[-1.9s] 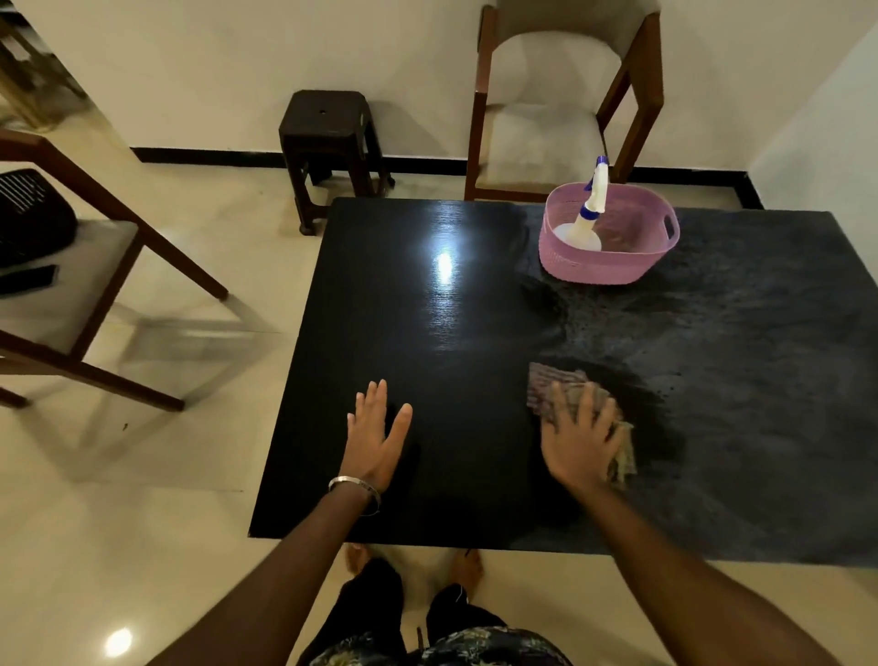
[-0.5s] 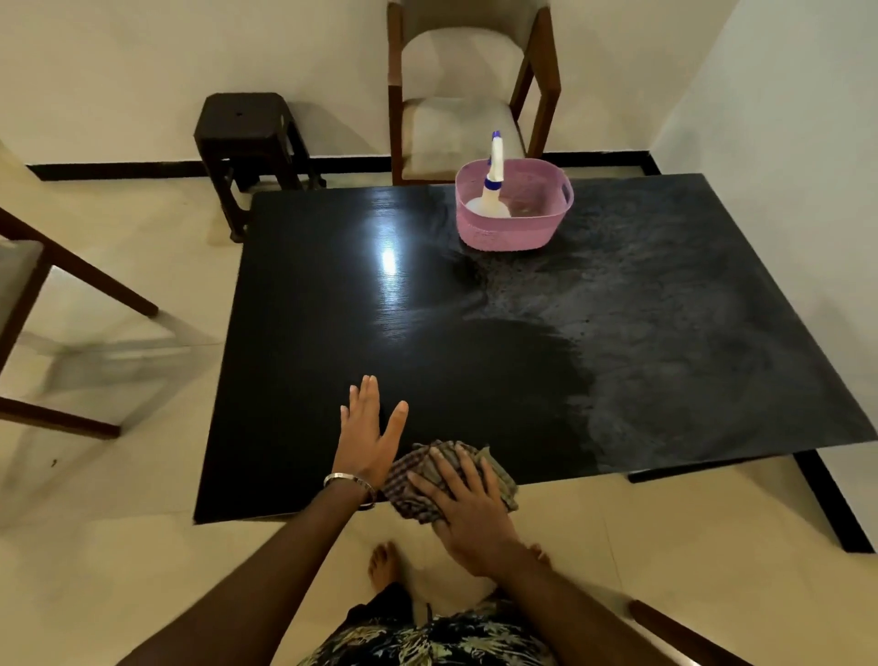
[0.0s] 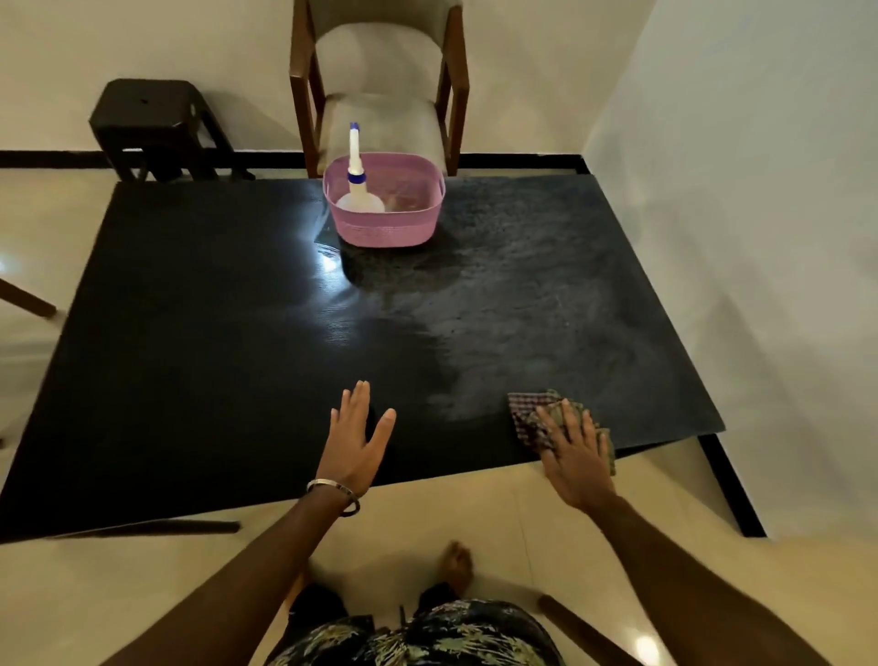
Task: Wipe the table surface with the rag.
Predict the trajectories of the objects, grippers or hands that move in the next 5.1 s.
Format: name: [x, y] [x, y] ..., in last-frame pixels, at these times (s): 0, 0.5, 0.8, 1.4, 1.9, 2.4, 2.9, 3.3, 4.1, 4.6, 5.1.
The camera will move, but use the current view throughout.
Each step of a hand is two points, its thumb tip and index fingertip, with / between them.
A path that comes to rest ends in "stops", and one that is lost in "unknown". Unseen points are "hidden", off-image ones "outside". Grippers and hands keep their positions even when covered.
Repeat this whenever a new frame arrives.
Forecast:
checkered rag: [556, 426] [447, 445] [477, 425] [435, 386] [556, 385] [510, 404] [654, 372] [590, 418] [650, 425] [690, 382] [646, 302]
left hand: [388, 411]/[364, 379] [414, 416]/[384, 388] [404, 402]/[377, 377] [384, 380]/[357, 358] [416, 375]/[390, 352] [485, 369]/[450, 348] [550, 372]/[520, 343] [581, 366]/[552, 337] [633, 361]/[610, 330] [603, 338]/[578, 311] [552, 297]/[527, 274]
right hand: [545, 447]/[550, 408] [416, 481]/[403, 433] [468, 454]/[450, 414] [411, 412]/[406, 369] [539, 398]/[543, 365] [484, 437]/[471, 398] [634, 386]/[634, 353] [573, 447]/[553, 417] [631, 454]/[623, 421] [668, 389]/[678, 360] [629, 314]/[636, 287]

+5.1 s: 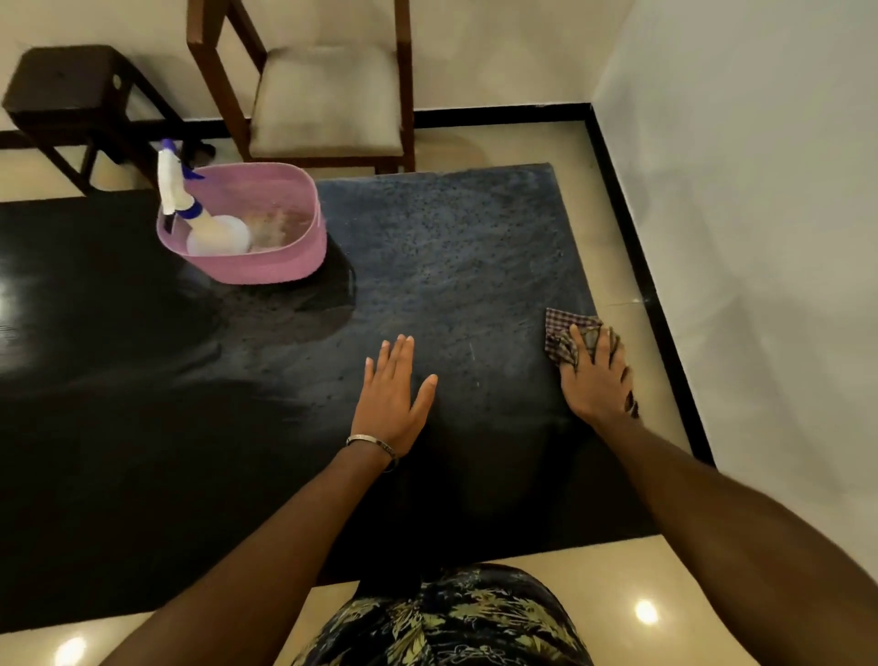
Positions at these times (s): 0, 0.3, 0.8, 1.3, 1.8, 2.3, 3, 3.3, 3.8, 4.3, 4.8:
checkered rag: [587, 352] [483, 366] [545, 394] [424, 463] [548, 362] [566, 317] [542, 211] [535, 185] [484, 183] [471, 177] [537, 178]
left hand: [430, 374]/[408, 335] [401, 365]/[378, 330] [406, 366]/[385, 331] [416, 368]/[393, 334] [442, 356]/[418, 323] [459, 329]/[434, 300] [443, 272]/[420, 250] [445, 272]/[417, 242] stops
right hand: [564, 367]/[577, 330] [456, 394]/[450, 346] [524, 414]/[520, 366] [391, 505]/[374, 464] [522, 382]/[521, 338] [549, 334]/[555, 297] [530, 232]/[536, 203] [522, 202]/[526, 175] [459, 193]/[460, 164] [453, 189]/[448, 162] [531, 200]/[535, 172]

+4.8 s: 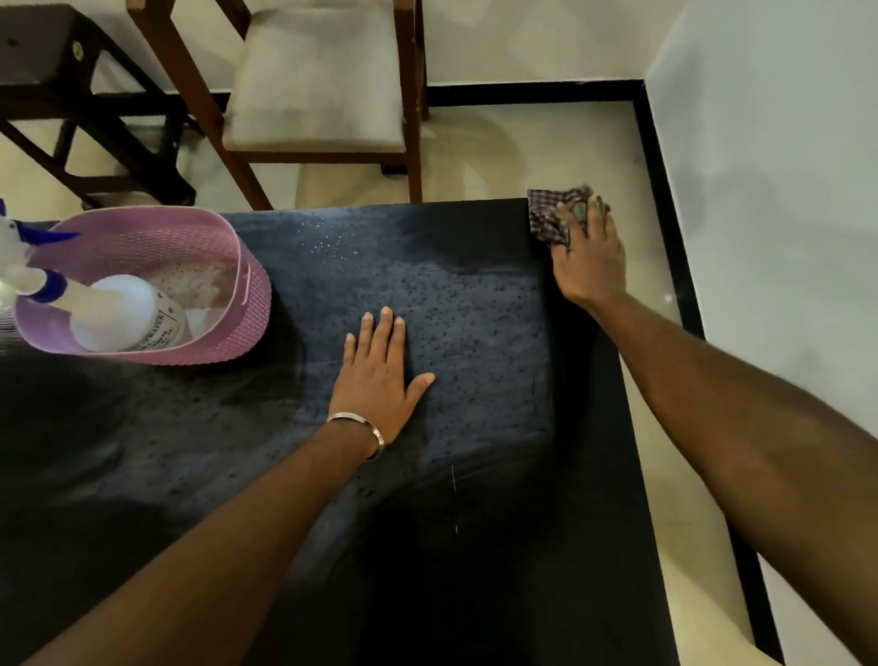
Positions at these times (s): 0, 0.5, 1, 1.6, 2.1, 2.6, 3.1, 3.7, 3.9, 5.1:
checkered rag: [567, 218] [578, 443] [510, 459] [494, 357] [507, 368] [445, 283] [557, 281] [338, 251] [382, 226] [423, 237]
left hand: [429, 368]/[395, 315] [421, 374]/[396, 316] [362, 415]/[360, 335] [363, 418]/[361, 335] [364, 416]/[360, 332] [364, 416]/[360, 334] [366, 415]/[362, 335] [361, 414]/[359, 337] [364, 409]/[361, 330] [352, 411]/[355, 335]
right hand: [557, 248]/[565, 209] [542, 464]/[546, 406] [476, 489]/[473, 429] [459, 382]/[460, 328] [473, 392]/[474, 339] [409, 306]/[411, 259] [520, 292]/[536, 251] [306, 279]/[298, 236] [355, 251]/[349, 208] [398, 261]/[393, 221]

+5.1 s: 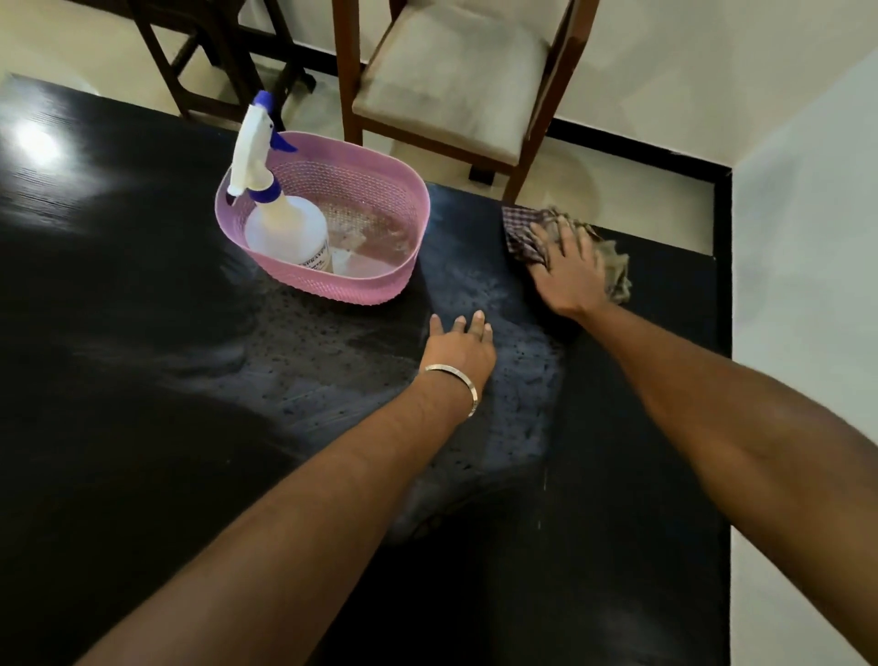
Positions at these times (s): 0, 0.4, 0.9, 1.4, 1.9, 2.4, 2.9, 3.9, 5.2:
checkered rag: [564, 249] [545, 380] [570, 377] [494, 472] [628, 460] [535, 469] [476, 464] [362, 392] [248, 424]
left hand: [462, 386]/[483, 318] [469, 390]/[484, 325] [469, 396]/[484, 319] [447, 404]/[470, 334] [419, 456]/[437, 376] [415, 454]/[437, 380] [289, 410]/[318, 343] [250, 377]/[265, 313] [171, 382]/[200, 308]
right hand: [534, 263]/[538, 226] [503, 399]/[513, 349] [536, 389]/[545, 341] [455, 507]/[453, 448] [578, 467]/[598, 416] [502, 495]/[505, 438] [429, 467]/[457, 417] [312, 402]/[344, 354] [199, 456]/[208, 394]

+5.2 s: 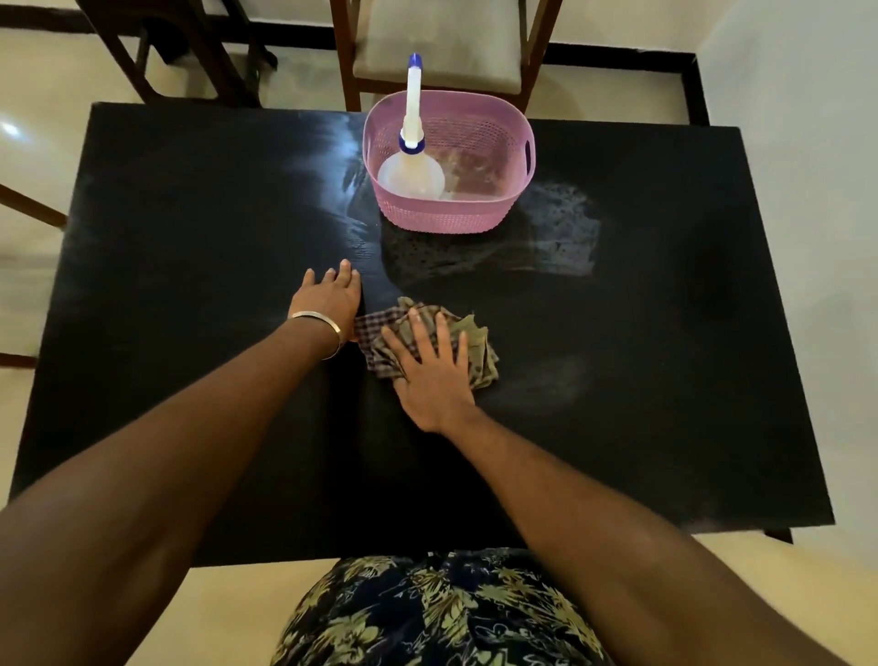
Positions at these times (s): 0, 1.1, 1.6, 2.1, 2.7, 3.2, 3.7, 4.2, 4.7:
checkered rag: [427, 343] [562, 396] [550, 309] [453, 279] [563, 273] [318, 316] [331, 272] [471, 306] [616, 226]
left hand: [349, 330]/[352, 266] [354, 335]/[353, 267] [354, 335]/[351, 266] [354, 332]/[352, 265] [320, 322]/[289, 268] [256, 321]/[232, 286] [203, 339]/[175, 315] [368, 297]/[347, 262] [480, 283]/[458, 250]
right hand: [398, 377]/[388, 329] [539, 423]/[533, 375] [513, 315]/[530, 281] [435, 310]/[424, 267] [525, 284]/[540, 250] [292, 358]/[276, 311] [310, 303]/[302, 259] [457, 341]/[442, 299] [583, 240]/[590, 205]

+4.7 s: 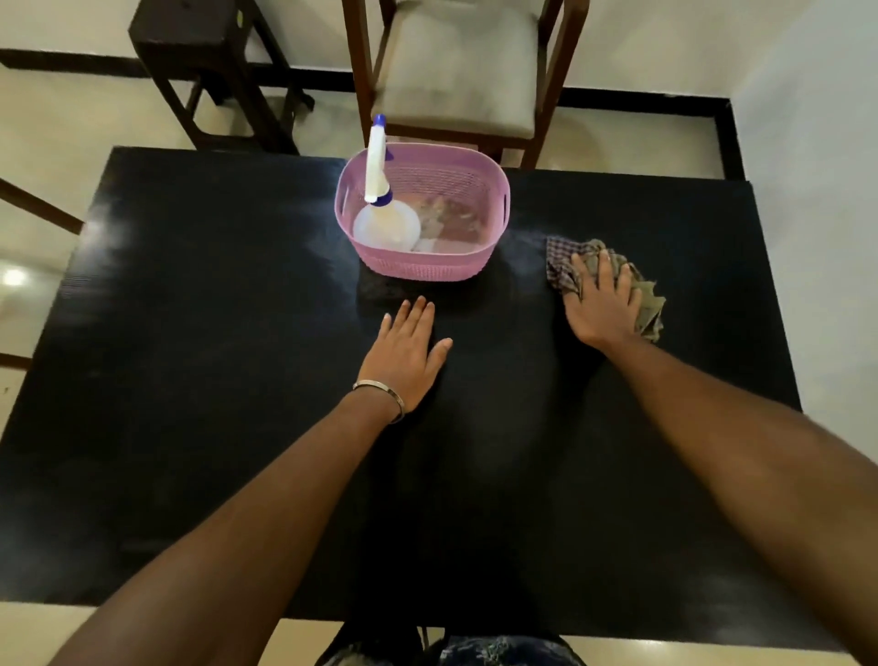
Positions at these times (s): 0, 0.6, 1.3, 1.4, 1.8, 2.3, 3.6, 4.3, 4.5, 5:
checkered rag: [604, 282] [582, 306] [555, 202] [557, 219] [514, 333] [687, 326] [338, 329] stops
pink plastic basket with spray bottle: [423, 213] [423, 213] [423, 213] [423, 213] [423, 213] [423, 213] [423, 209] [261, 212] [181, 229] [97, 276]
left hand: [445, 337]/[429, 300] [497, 319]/[481, 283] [483, 325]/[470, 288] [481, 327]/[467, 290] [461, 333]/[447, 301] [447, 335]/[424, 300] [363, 221]/[370, 242] [211, 260]/[218, 254] [134, 281]/[142, 275] [52, 334]/[62, 324]
right hand: [569, 294]/[579, 258] [540, 339]/[542, 295] [517, 224]/[525, 191] [517, 238]/[525, 206] [469, 365]/[471, 323] [639, 329]/[661, 300] [446, 250]/[485, 228] [310, 259]/[336, 214] [235, 272]/[259, 222] [156, 307]/[186, 253]

